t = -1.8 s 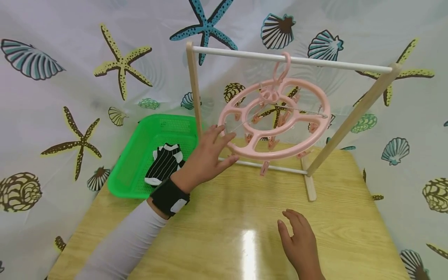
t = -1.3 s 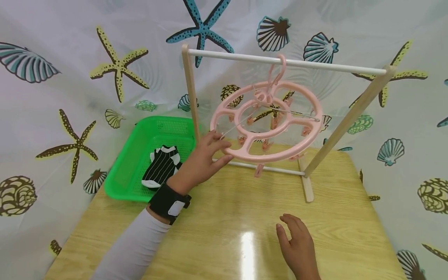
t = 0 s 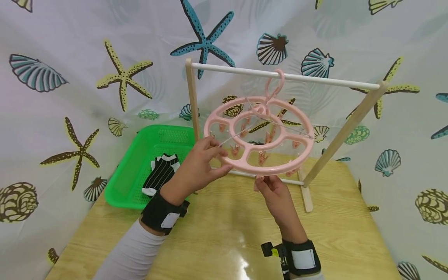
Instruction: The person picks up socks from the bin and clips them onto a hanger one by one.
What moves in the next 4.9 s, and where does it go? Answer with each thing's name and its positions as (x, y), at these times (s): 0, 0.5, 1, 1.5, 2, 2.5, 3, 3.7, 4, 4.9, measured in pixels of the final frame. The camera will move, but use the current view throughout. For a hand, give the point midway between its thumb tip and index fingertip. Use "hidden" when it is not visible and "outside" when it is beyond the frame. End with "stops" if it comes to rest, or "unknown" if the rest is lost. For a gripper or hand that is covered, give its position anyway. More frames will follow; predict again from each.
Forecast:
pink round clip hanger: (259, 134) (259, 134) (261, 132) (275, 132) (263, 133) (270, 132) stops
black sock with white pinstripes: (160, 174) (160, 174) (160, 174) (160, 174) (166, 176) (171, 169) (183, 161) (207, 191) (229, 206) (246, 208)
left hand: (230, 162) (229, 163) (222, 163) (165, 161) (167, 162) (177, 157) (190, 147) (211, 187) (233, 199) (250, 196)
right hand: (257, 177) (256, 179) (259, 182) stops

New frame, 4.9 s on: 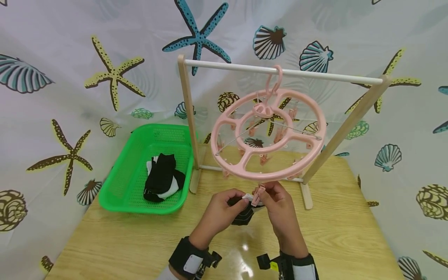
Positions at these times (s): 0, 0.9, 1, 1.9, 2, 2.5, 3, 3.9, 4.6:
black sock with white pinstripes: (244, 212) (244, 211) (244, 212) (245, 211) (250, 212) (241, 191) stops
left hand: (249, 196) (246, 177) (249, 175) (247, 174) (246, 175) (243, 176) (239, 175) (235, 173) (232, 172)
right hand: (258, 185) (257, 184) (258, 184) (257, 184) (257, 184) (275, 191) (293, 173) (274, 184) (273, 186)

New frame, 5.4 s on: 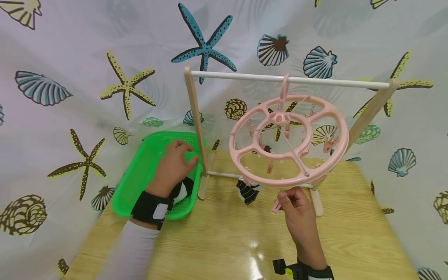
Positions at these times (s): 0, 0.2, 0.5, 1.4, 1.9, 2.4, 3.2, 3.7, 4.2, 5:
pink round clip hanger: (288, 138) (288, 138) (279, 139) (286, 137) (278, 138) (286, 138) (281, 139) stops
plain black sock: (175, 189) (175, 189) (174, 178) (178, 174) (184, 158) (195, 170) (247, 204) (258, 211) (261, 210) (258, 214)
left hand: (198, 154) (186, 155) (175, 165) (176, 162) (186, 146) (193, 159) (249, 197) (262, 206) (265, 203) (259, 181)

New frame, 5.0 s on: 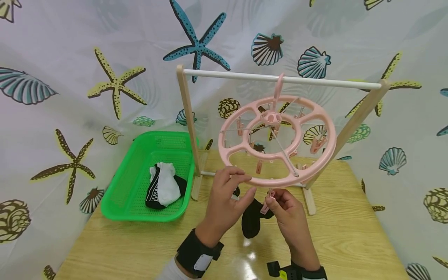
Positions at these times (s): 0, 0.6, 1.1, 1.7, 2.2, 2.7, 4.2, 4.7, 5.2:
pink round clip hanger: (277, 139) (276, 139) (274, 140) (270, 141) (270, 142) (263, 139) (271, 139) (275, 138) (270, 138)
plain black sock: (252, 219) (255, 218) (259, 211) (241, 193) stops
left hand: (253, 183) (254, 181) (251, 176) (244, 173) (240, 173) (236, 170) (171, 155) (167, 166) (168, 172)
right hand: (266, 194) (267, 194) (271, 188) (307, 187) (295, 170) (285, 183) (279, 191) stops

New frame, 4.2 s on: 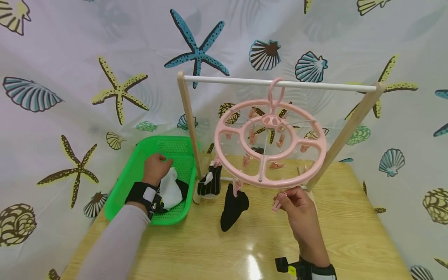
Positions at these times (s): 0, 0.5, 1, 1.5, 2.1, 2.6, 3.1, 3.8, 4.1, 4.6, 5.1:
plain white sock: (170, 189) (170, 190) (171, 191) (171, 180) (187, 175) (203, 195) (247, 220) (260, 215) (260, 215) (260, 220) (252, 227)
left hand: (172, 158) (169, 170) (170, 175) (173, 161) (190, 161) (205, 185) (247, 210) (264, 203) (264, 202) (258, 197) (262, 182)
right hand: (279, 192) (279, 193) (278, 192) (277, 192) (276, 192) (277, 192) (273, 193) (273, 192) (271, 191) (270, 191) (265, 193)

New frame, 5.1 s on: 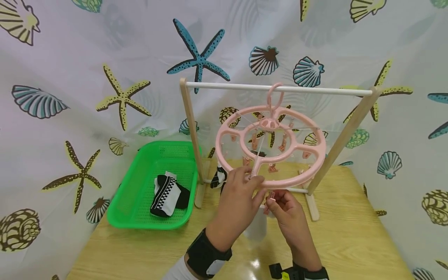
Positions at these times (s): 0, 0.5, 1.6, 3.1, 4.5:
plain white sock: (257, 225) (261, 222) (245, 203) stops
left hand: (264, 182) (262, 181) (250, 176) (241, 172) (175, 176)
right hand: (267, 194) (270, 192) (297, 175) (282, 196) (282, 197)

